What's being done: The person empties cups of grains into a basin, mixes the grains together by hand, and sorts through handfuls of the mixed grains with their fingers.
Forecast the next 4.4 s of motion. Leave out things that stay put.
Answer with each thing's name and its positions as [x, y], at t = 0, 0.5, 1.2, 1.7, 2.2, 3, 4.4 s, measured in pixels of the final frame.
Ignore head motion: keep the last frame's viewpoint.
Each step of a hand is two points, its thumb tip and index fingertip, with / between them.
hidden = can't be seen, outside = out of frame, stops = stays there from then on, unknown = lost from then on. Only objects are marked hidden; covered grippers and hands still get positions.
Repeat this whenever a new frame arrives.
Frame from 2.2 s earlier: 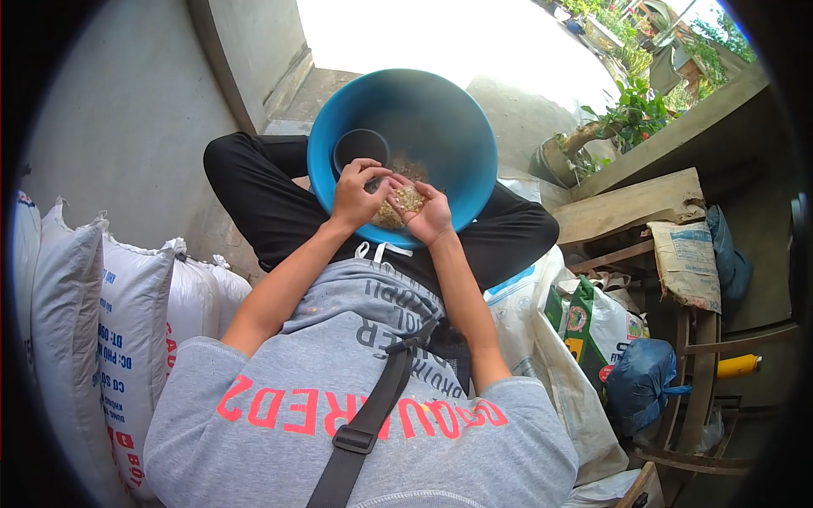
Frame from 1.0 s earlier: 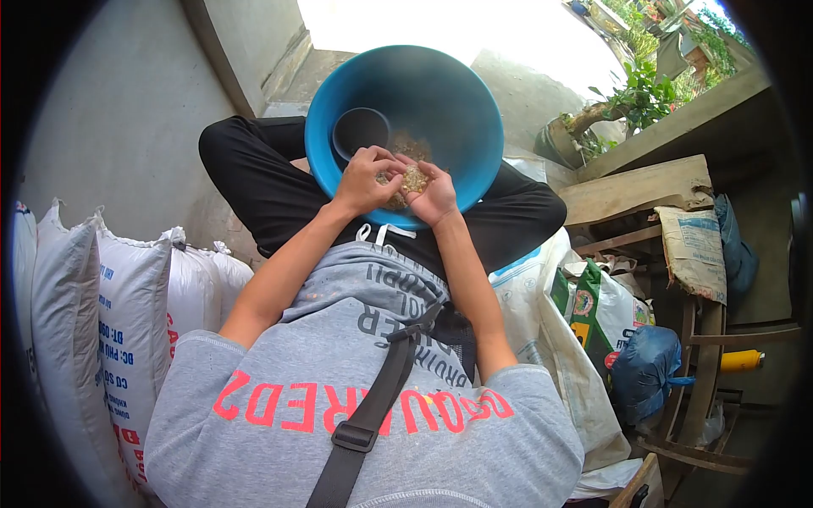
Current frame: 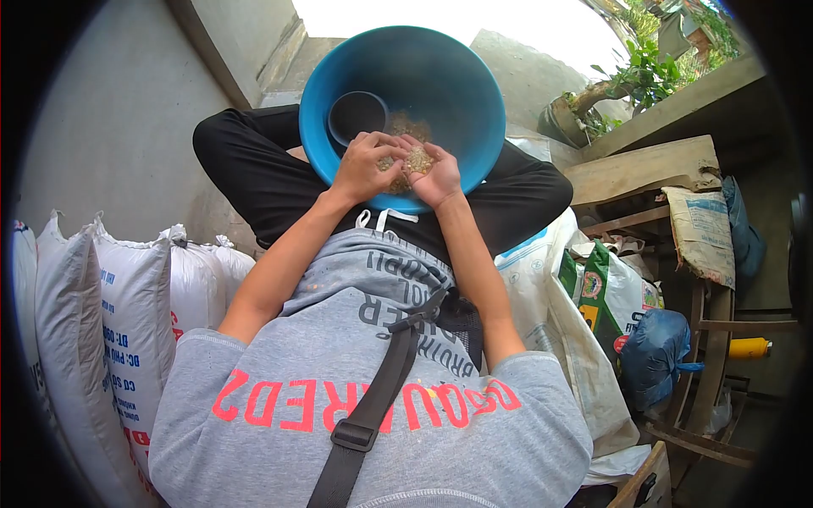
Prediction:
left hand: [399, 164]/[403, 154] [379, 134]/[376, 127] [386, 142]/[384, 132] [409, 175]/[413, 166] [382, 136]/[379, 126] [379, 134]/[376, 123] [402, 153]/[400, 148]
right hand: [428, 143]/[403, 135] [423, 144]/[398, 137] [420, 145]/[394, 138] [413, 146]/[386, 144] [410, 146]/[384, 145] [412, 146]/[384, 143] [416, 147]/[390, 143]

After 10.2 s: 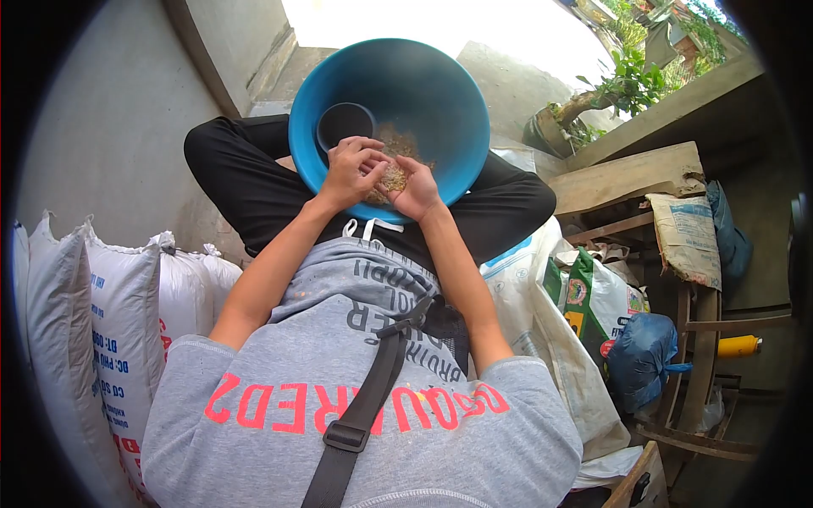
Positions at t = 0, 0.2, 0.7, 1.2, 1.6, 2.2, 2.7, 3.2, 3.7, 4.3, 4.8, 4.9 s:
left hand: [384, 166]/[383, 160] [367, 146]/[368, 141] [393, 181]/[395, 174] [387, 170]/[387, 162] [375, 155]/[378, 143] [390, 180]/[391, 171] [374, 151]/[375, 144] [389, 186]/[395, 180] [389, 178]/[391, 170] [384, 171]/[389, 155] [390, 183]/[392, 173] [391, 182]/[391, 173]

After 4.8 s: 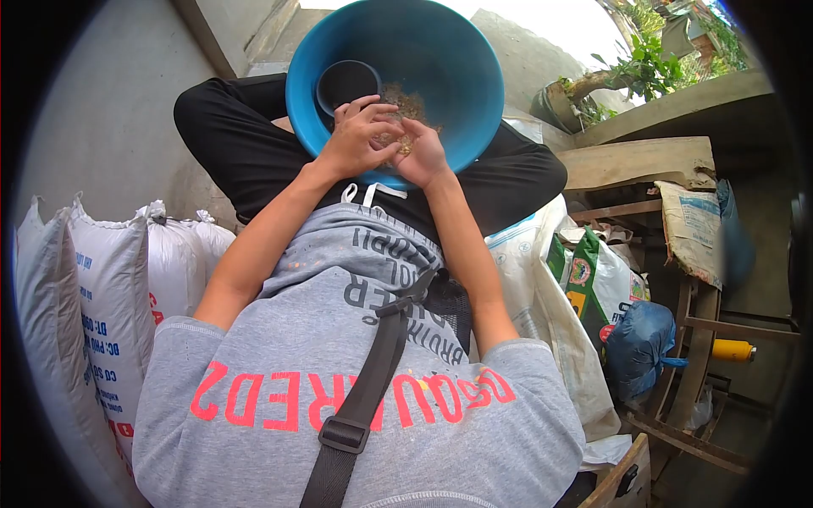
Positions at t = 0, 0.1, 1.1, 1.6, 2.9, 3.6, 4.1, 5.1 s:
left hand: [395, 145]/[397, 135] [396, 145]/[397, 135] [400, 157]/[408, 150] [399, 147]/[401, 141] [401, 153]/[406, 147] [399, 154]/[406, 148] [396, 137]/[396, 131] [397, 138]/[399, 130]

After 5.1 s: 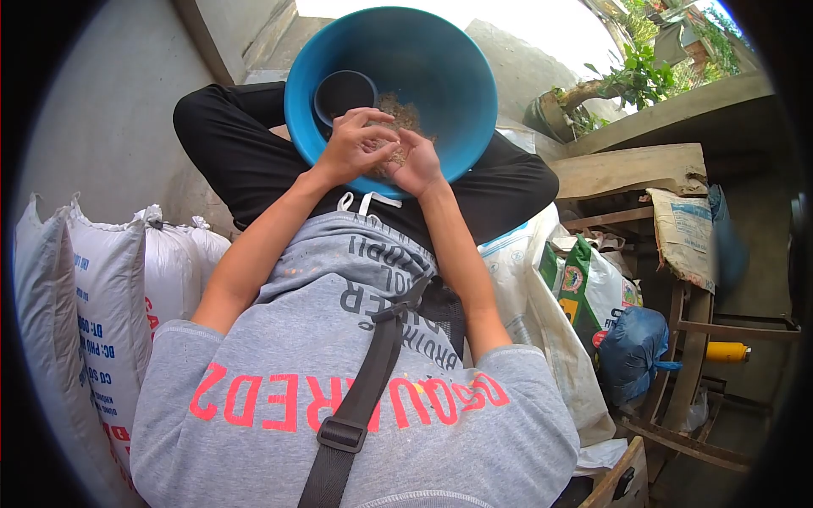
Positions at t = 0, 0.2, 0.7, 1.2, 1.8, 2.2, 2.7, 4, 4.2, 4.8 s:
left hand: [392, 149]/[394, 140] [368, 113]/[363, 100] [390, 160]/[395, 152] [379, 130]/[377, 123] [386, 157]/[394, 151] [388, 160]/[394, 155] [391, 162]/[397, 157] [386, 150]/[389, 142] [388, 143]/[390, 137] [363, 113]/[365, 102]

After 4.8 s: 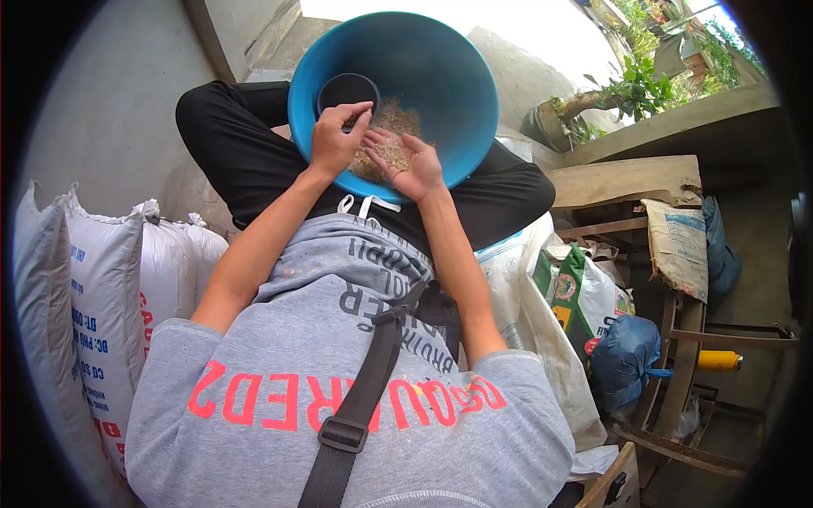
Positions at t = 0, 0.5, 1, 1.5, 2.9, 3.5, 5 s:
left hand: [367, 116]/[369, 106] [387, 166]/[395, 160] [388, 154]/[391, 146] [375, 134]/[380, 123] [390, 154]/[397, 146] [391, 147]/[396, 137] [344, 107]/[352, 99]
right hand: [406, 134]/[377, 128] [406, 135]/[384, 128] [406, 136]/[383, 133] [404, 135]/[379, 130] [408, 134]/[380, 129] [413, 133]/[385, 125] [416, 91]/[424, 85]

